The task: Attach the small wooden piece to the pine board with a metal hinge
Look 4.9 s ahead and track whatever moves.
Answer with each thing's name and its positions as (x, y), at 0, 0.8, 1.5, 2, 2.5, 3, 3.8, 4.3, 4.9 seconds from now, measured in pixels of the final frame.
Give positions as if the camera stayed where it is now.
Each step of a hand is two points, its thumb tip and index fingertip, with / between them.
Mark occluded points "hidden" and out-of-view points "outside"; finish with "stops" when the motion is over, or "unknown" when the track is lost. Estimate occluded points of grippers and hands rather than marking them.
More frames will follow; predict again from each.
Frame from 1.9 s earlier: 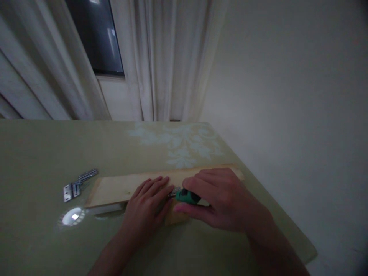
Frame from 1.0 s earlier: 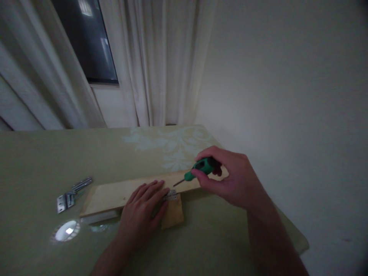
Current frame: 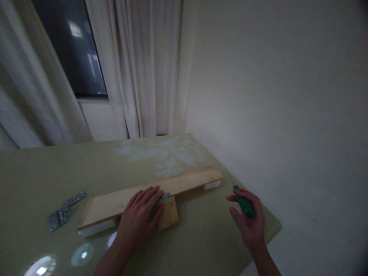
green-handled screwdriver: (243, 202) (211, 158) (211, 158) (187, 153) (193, 148) (196, 150) (178, 158) stops
small square wooden piece: (168, 213) (167, 211) (161, 210) (161, 210) (159, 199) (157, 186) (158, 193) (162, 201) (159, 187)
small silver metal hinge: (166, 198) (164, 196) (159, 196) (159, 196) (160, 192) (161, 192) (163, 191) (163, 193) (163, 194)
right hand: (231, 205)/(238, 192) (207, 174)/(204, 168) (199, 176)/(196, 160) (175, 156)/(176, 152) (182, 150)/(184, 149) (183, 153)/(187, 149) (168, 161)/(172, 160) stops

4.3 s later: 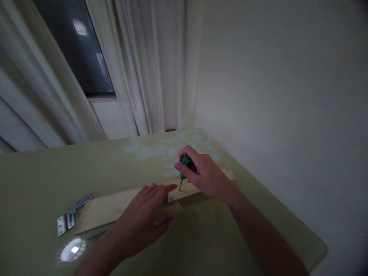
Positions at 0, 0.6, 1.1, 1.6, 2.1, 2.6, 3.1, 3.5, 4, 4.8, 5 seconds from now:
small square wooden piece: (169, 210) (166, 192) (171, 218) (165, 191) (168, 206) (166, 202) (167, 201) (165, 193) (164, 191) (164, 191) (169, 212)
left hand: (165, 211)/(177, 189) (156, 189)/(156, 172) (158, 222)/(177, 191) (156, 194)/(156, 171) (159, 203)/(165, 177) (159, 205)/(165, 178) (161, 200)/(164, 178) (159, 197)/(163, 184) (155, 194)/(158, 172) (156, 195)/(157, 167) (160, 212)/(171, 180)

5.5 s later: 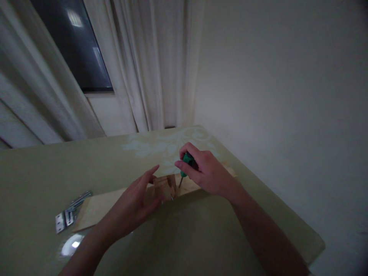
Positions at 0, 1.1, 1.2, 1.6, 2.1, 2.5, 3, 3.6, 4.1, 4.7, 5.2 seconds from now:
green-handled screwdriver: (187, 162) (186, 162) (186, 161) (186, 162) (186, 162) (186, 161) (186, 162) (186, 162) (186, 162) (186, 163) (176, 173)
small square wooden piece: (165, 188) (166, 192) (165, 188) (168, 205) (168, 204) (165, 191) (165, 189) (165, 189) (166, 190) (172, 217) (170, 218)
left hand: (159, 195)/(158, 167) (159, 194)/(161, 169) (156, 189)/(158, 167) (162, 204)/(165, 172) (161, 204)/(164, 172) (160, 199)/(161, 170) (159, 195)/(162, 169) (160, 198)/(162, 170) (160, 197)/(164, 171) (165, 219)/(172, 182) (150, 215)/(155, 202)
right hand: (175, 164)/(181, 162) (175, 164)/(181, 162) (175, 164)/(181, 162) (175, 164)/(181, 162) (175, 164)/(181, 162) (175, 164)/(181, 162) (175, 164)/(181, 163) (175, 164)/(181, 162) (175, 164)/(181, 162) (174, 165)/(181, 162) (166, 175)/(171, 171)

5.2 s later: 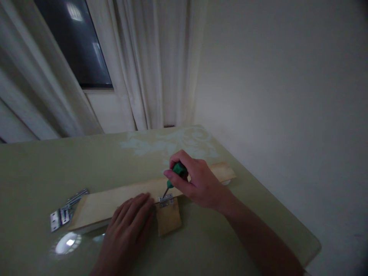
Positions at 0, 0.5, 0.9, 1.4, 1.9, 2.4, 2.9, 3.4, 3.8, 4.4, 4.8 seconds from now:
green-handled screwdriver: (177, 172) (176, 175) (172, 181) (169, 193) (170, 197) (164, 196) (163, 200) (166, 188) (162, 200) (160, 198) (168, 188)
left hand: (149, 214)/(154, 201) (153, 222)/(155, 221) (159, 220)/(155, 220) (159, 217)/(157, 211) (164, 216)/(161, 209) stops
right hand: (167, 174)/(172, 170) (167, 175)/(171, 173) (161, 184)/(166, 180) (172, 203)/(156, 192) (169, 203)/(151, 190) (162, 205)/(153, 195) (158, 214)/(156, 195) (167, 194)/(155, 170) (159, 214)/(157, 194) (156, 210)/(152, 191) (157, 195)/(162, 178)

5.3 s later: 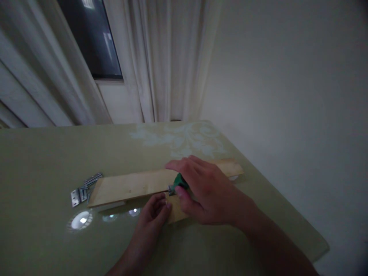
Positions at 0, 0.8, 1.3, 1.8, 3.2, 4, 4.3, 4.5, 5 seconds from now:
green-handled screwdriver: (180, 182) (181, 185) (186, 180) (183, 180) (188, 178) (189, 176) (191, 180) (182, 191) (181, 191)
right hand: (173, 184)/(172, 171) (175, 185)/(174, 178) (175, 181)/(176, 174) (176, 182)/(177, 172) (177, 180)/(180, 171) (179, 179)/(182, 176) (177, 183)/(185, 179) (184, 190)/(172, 180) (176, 194)/(175, 180)

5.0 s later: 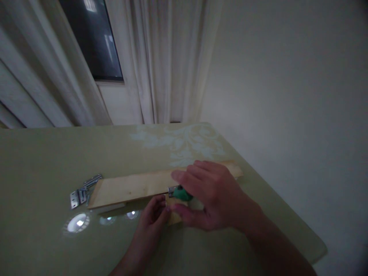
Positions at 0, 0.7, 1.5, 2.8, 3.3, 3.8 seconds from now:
green-handled screwdriver: (182, 193) (185, 192) (183, 195) (183, 220) (190, 220) (190, 222)
left hand: (173, 205)/(171, 199) (173, 204)/(171, 199) (172, 197)/(177, 200) (173, 198)/(173, 207) stops
right hand: (178, 196)/(176, 182) (183, 191)/(175, 178) (184, 204)/(175, 192) (170, 243)/(184, 217) (169, 241)/(185, 213) (170, 239)/(186, 217)

